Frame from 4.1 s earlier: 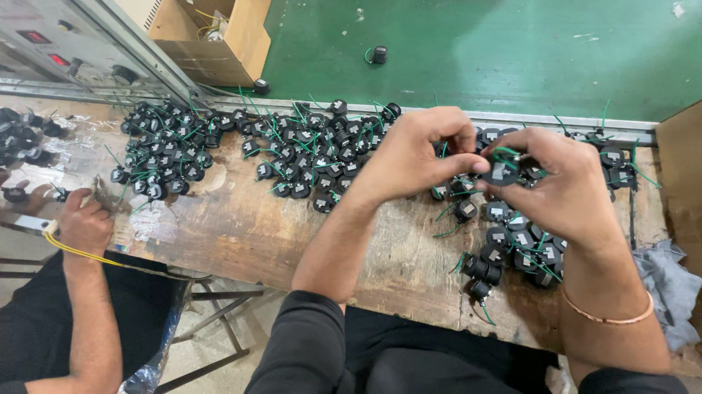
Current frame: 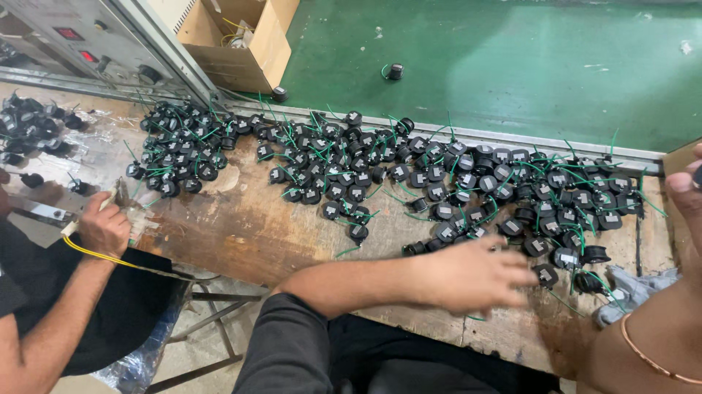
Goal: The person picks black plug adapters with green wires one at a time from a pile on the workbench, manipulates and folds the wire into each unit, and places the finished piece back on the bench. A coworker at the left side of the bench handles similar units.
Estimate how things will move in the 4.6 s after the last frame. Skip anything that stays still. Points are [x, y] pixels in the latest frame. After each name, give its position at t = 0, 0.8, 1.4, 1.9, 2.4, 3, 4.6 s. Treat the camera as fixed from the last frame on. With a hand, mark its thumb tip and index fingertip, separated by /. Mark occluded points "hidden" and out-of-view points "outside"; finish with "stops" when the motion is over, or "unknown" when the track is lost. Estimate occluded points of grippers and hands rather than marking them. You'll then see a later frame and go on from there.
black plug adapter with green wire: [698, 178] [700, 190] [646, 175] [597, 161] [505, 193] [529, 189] hidden
left hand: [481, 312]/[510, 305] [443, 211]/[443, 210] [522, 291]/[531, 289] [503, 207]/[519, 208] [493, 181]/[500, 185] [513, 202]/[508, 190] [475, 178]/[511, 154]
right hand: [666, 179]/[687, 169] [662, 193]/[693, 176] [682, 234]/[696, 233] [566, 180]/[587, 125] [497, 214]/[491, 172] [510, 203]/[531, 169] [638, 174]/outside

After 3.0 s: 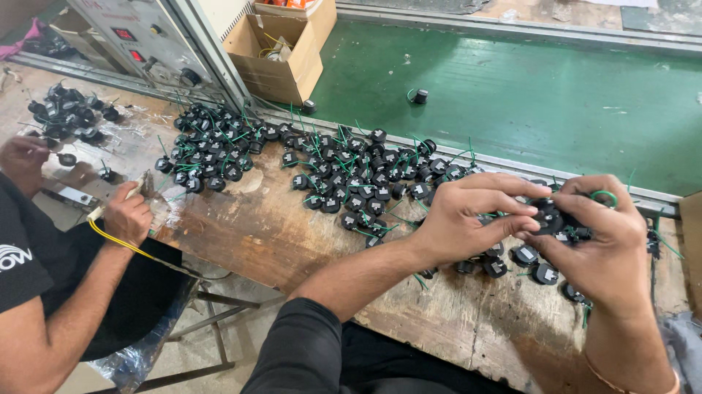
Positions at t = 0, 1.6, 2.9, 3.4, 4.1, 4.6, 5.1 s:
black plug adapter with green wire: [547, 218] hidden [512, 228] [478, 271] [495, 265] [494, 268] [502, 269]
black plug adapter with green wire: [308, 107] [308, 107] [308, 107] [306, 104] [320, 112] [328, 116] [332, 120]
left hand: [531, 228]/[527, 216] [492, 203]/[530, 183] [518, 222]/[495, 213] [318, 96]/[295, 80] [330, 119]/[311, 88] [331, 121]/[331, 102] [341, 123]/[336, 107]
right hand: [526, 231]/[550, 199] [655, 214]/outside [501, 227]/[518, 203] [451, 267]/[473, 247] [466, 265]/[481, 249] [466, 267]/[481, 250] [473, 268]/[489, 251]

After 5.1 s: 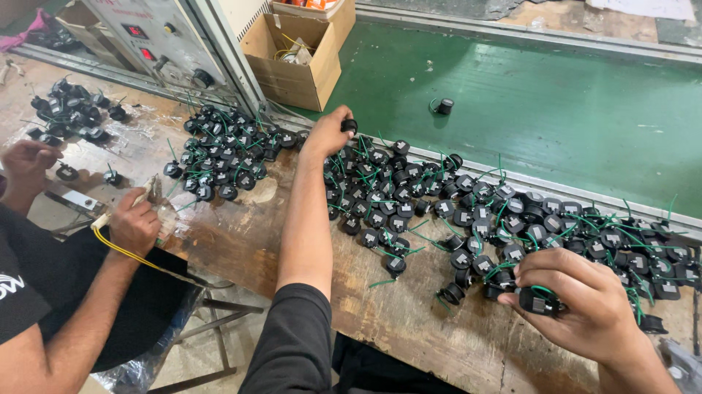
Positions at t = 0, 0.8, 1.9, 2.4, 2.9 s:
black plug adapter with green wire: [537, 301] [559, 311] [560, 318] [568, 318] [574, 321]
left hand: [358, 130]/[354, 113] [432, 223]/[454, 222] [452, 179]/[455, 139] [436, 221]/[442, 201] [461, 186]/[466, 155]
right hand: [505, 297]/[524, 282] [518, 305]/[544, 289] [522, 311]/[548, 297] [528, 311]/[553, 296] [534, 313]/[554, 294]

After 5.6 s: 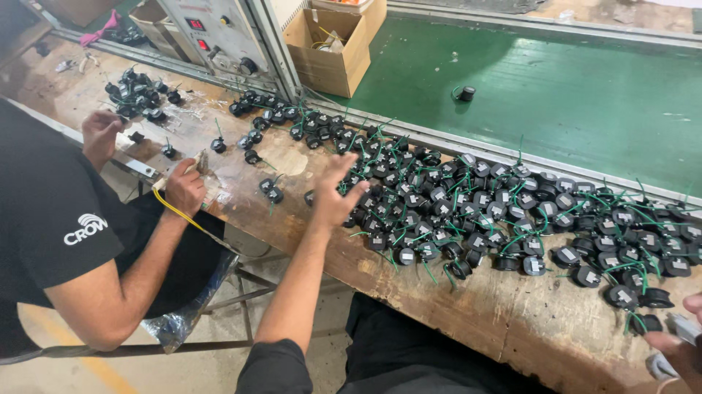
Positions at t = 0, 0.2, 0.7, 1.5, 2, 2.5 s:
black plug adapter with green wire: hidden outside [676, 333] [627, 310] [603, 291] [652, 244]
left hand: [365, 180]/[352, 154] [278, 155]/[256, 138] [295, 112]/[262, 90] [317, 157]/[317, 124] [321, 165]/[314, 143] [326, 159]/[310, 146]
right hand: [638, 327]/[696, 307] [643, 330]/outside [610, 305]/[662, 297] [573, 289]/[612, 277] [559, 281]/[584, 262] [604, 234]/[643, 188]

